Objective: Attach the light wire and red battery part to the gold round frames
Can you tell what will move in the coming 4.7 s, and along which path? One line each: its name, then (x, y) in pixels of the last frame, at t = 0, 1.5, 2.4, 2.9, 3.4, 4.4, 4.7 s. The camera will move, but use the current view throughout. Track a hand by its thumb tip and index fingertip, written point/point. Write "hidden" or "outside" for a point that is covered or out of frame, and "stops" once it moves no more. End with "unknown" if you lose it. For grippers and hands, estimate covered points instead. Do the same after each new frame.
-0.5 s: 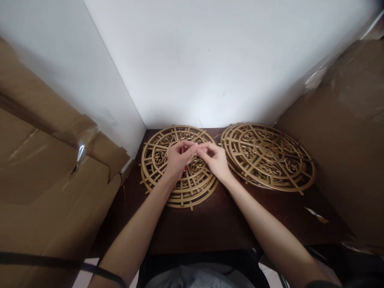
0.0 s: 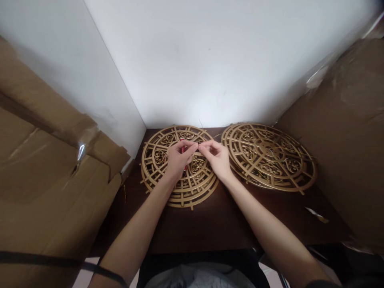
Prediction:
red batteries: (184, 155) (185, 158) (182, 154) (189, 153) (191, 152) stops
left hand: (198, 145)/(196, 148) (199, 146)/(196, 147) (183, 138)/(177, 134) (194, 142)/(191, 139) (200, 145)/(199, 141) stops

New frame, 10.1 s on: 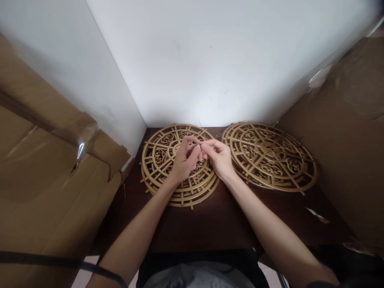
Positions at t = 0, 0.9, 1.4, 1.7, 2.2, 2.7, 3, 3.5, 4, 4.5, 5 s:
red batteries: hidden (189, 158) (186, 157) (184, 156) (183, 157) (181, 156) stops
thin light wire: (200, 144) (197, 146) (195, 147) (198, 143) (202, 140) (205, 142) (183, 168) (182, 170) stops
left hand: (202, 147)/(200, 144) (194, 142)/(191, 140) (191, 140)/(187, 139) (186, 139)/(184, 138) (186, 137)/(183, 138) (183, 136)/(179, 139) stops
right hand: (202, 146)/(200, 145) (199, 149)/(199, 148) (200, 149)/(195, 149) (204, 146)/(202, 145) (212, 140)/(213, 139) (217, 136)/(215, 138) (184, 170)/(185, 170) (182, 172)/(185, 175) (183, 172)/(185, 172) (183, 172)/(177, 168) (182, 173)/(177, 169)

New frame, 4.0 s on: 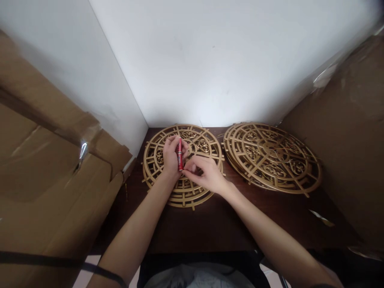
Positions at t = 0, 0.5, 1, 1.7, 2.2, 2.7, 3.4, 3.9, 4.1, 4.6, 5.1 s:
right hand: (185, 172)/(187, 172) (184, 172)/(178, 168) (184, 173)/(178, 170) (185, 175)/(179, 175) (184, 175)/(181, 176) (184, 174)/(180, 174) (184, 174)/(180, 173) (184, 174)/(180, 173) stops

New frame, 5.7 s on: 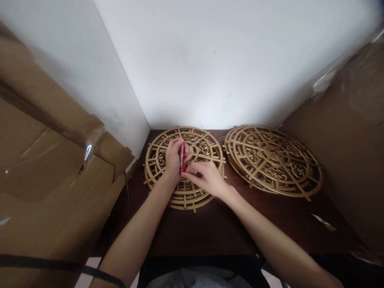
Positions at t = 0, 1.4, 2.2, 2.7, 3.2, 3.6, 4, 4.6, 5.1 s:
right hand: (183, 175)/(188, 178) (187, 173)/(183, 174) (185, 177)/(178, 174) (186, 175)/(179, 174) (188, 175)/(180, 175) (190, 176)/(182, 176) (191, 176)/(183, 176) stops

